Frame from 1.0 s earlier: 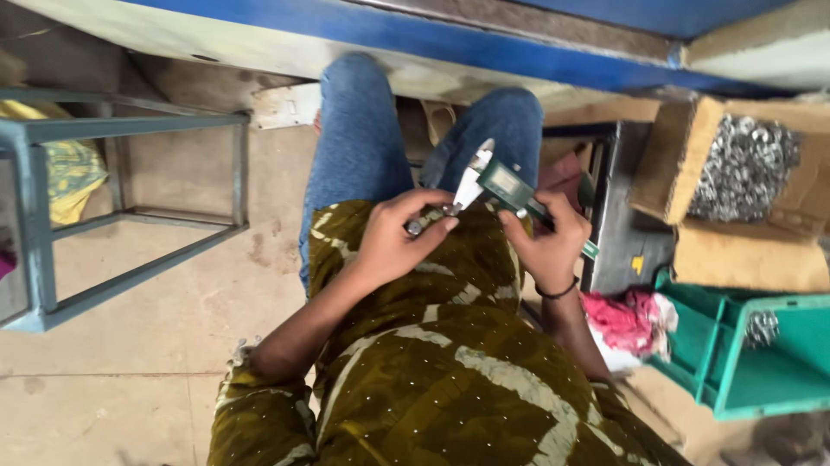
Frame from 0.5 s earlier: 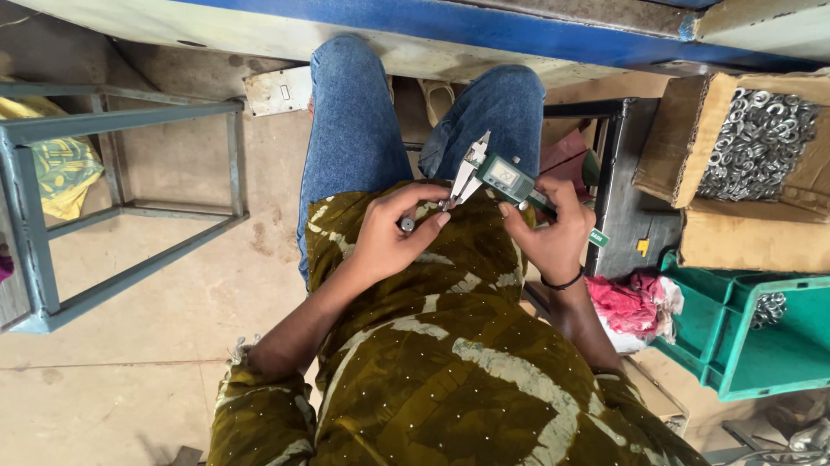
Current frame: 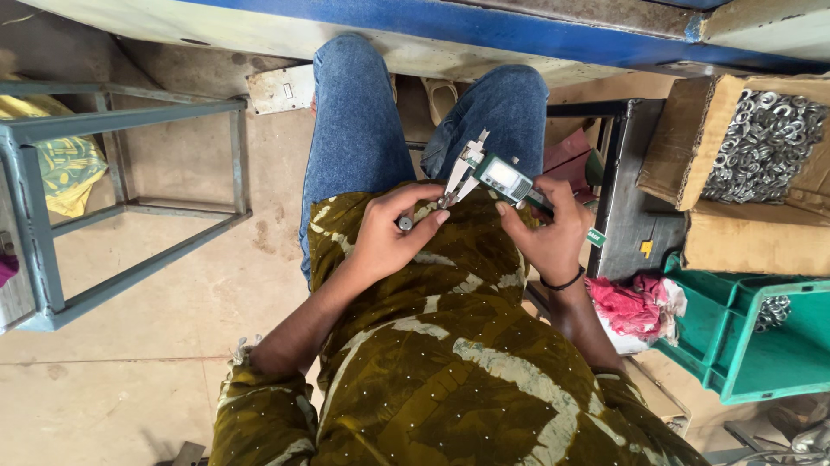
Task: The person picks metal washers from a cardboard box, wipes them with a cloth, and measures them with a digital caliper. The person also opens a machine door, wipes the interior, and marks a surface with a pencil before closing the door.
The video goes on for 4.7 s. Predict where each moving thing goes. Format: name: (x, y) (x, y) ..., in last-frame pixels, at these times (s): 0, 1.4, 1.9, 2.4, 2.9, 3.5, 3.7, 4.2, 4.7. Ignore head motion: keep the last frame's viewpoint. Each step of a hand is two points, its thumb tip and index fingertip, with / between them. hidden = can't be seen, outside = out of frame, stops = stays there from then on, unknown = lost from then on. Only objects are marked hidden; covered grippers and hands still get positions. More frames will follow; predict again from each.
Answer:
small metal washer: (445, 202) (443, 204) (458, 217) (459, 216) (456, 214) stops
left hand: (441, 214)/(444, 189) (441, 216)/(444, 192) (457, 235)/(459, 198) (457, 234)/(457, 195) (453, 227)/(454, 201) (450, 226)/(449, 203) stops

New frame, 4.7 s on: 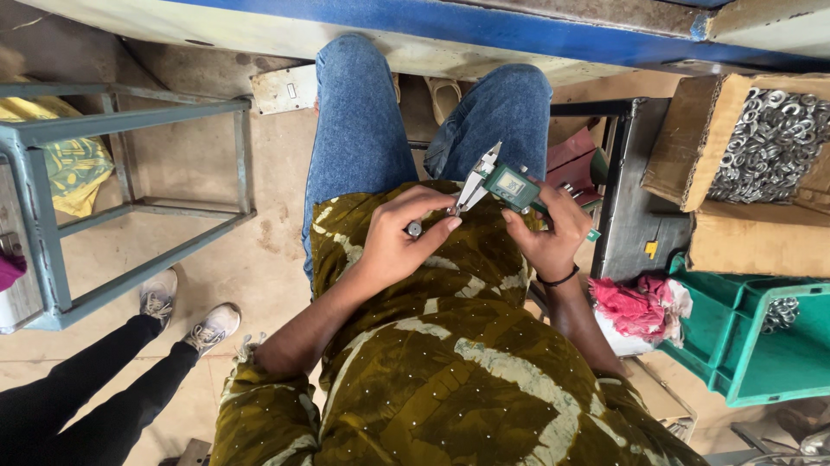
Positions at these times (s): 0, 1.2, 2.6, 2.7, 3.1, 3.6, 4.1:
green digital caliper: (514, 188) (514, 189) (569, 204) (582, 202) (601, 214) (600, 214) (604, 206)
cylindrical metal pin: (414, 229) (413, 227) (469, 199) (482, 195) (508, 193) (511, 196) (502, 198)
left hand: (452, 222)/(454, 200) (454, 219)/(452, 199) (509, 205)/(514, 189) (520, 202)/(528, 185) (546, 204)/(552, 192) (545, 207)/(539, 202) (527, 155)/(536, 191)
right hand: (502, 208)/(533, 179) (515, 209)/(541, 177) (572, 225)/(608, 201) (581, 225)/(620, 202) (598, 234)/(641, 215) (599, 238)/(637, 219) (603, 232)/(641, 214)

